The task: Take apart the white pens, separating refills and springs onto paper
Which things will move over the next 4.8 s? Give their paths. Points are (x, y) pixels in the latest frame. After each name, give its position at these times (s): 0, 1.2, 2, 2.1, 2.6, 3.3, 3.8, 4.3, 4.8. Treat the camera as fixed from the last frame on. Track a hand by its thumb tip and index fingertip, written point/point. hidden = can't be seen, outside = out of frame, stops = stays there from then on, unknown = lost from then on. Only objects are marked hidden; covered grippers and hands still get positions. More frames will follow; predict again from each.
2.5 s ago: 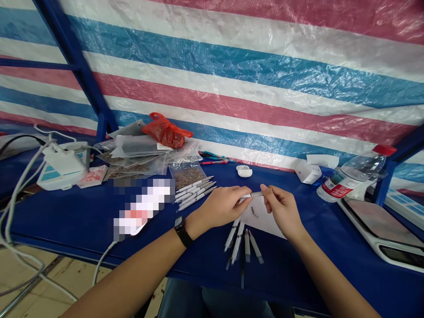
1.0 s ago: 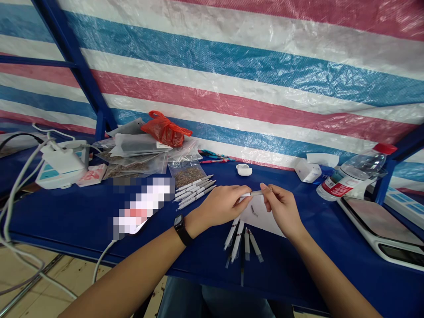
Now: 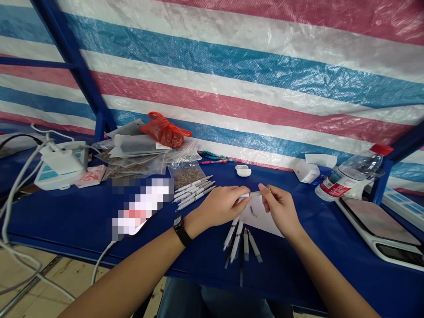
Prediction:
right hand: (258, 183)/(267, 205) (258, 183)/(267, 206) (258, 184)/(262, 202) (258, 184)/(261, 200) (258, 187)/(262, 199) (255, 186)/(260, 200) (254, 187)/(258, 199) stops

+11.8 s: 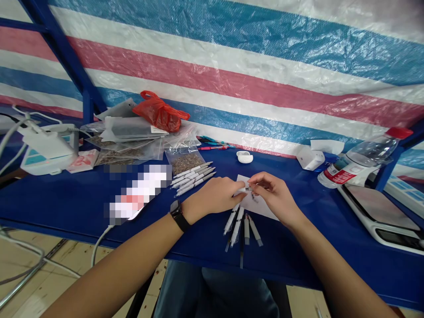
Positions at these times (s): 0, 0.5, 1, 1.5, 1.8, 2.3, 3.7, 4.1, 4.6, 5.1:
white pen barrel: (239, 191) (240, 187) (239, 186) (240, 184) (240, 183) (239, 182) (232, 176) stops
grey pen grip and tip section: (256, 185) (258, 185) (257, 183) (259, 181) (261, 180) (265, 178) (266, 175) (270, 191) (267, 193) (265, 192)
left hand: (244, 195)/(237, 197) (248, 190)/(237, 195) (247, 188)/(235, 195) (247, 187)/(239, 193) (248, 187)/(238, 193) (248, 183)/(229, 193) (246, 173)/(221, 183) stops
right hand: (249, 186)/(248, 186) (247, 183)/(251, 185) (247, 179)/(249, 184) (251, 177)/(252, 180) (251, 177)/(252, 182) (256, 179)/(258, 175) (266, 170)/(271, 175) (260, 190)/(269, 194) (256, 198)/(263, 200) (257, 199)/(260, 199)

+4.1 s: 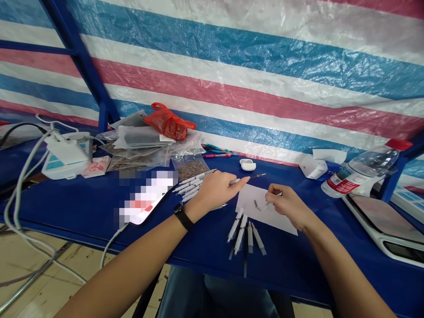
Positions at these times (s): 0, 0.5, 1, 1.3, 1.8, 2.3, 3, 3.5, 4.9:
white pen barrel: (234, 181) (234, 183) (235, 182) (235, 182) (240, 186) (239, 188) (243, 193) (244, 191) (278, 235)
grey pen grip and tip section: (273, 199) (271, 201) (268, 199) (266, 196) (263, 191) (264, 192) (295, 206) (285, 222) (300, 229)
dark pen refill: (255, 177) (257, 178) (259, 179) (259, 178) (259, 185) (257, 185) (291, 215) (332, 242) (332, 242)
left hand: (248, 179)/(224, 188) (247, 180)/(225, 189) (248, 180)/(225, 189) (248, 181)/(225, 189) (249, 188)/(228, 195) (250, 191)/(230, 197) (250, 196)/(234, 202) (252, 193)/(235, 198) (286, 241)/(262, 220)
right hand: (263, 198)/(272, 202) (260, 206)/(266, 208) (260, 207)/(263, 207) (257, 203)/(259, 202) (251, 191)/(250, 194) (258, 181)/(260, 188) (285, 201)/(290, 206) (285, 221)/(289, 222) (293, 225)/(292, 222)

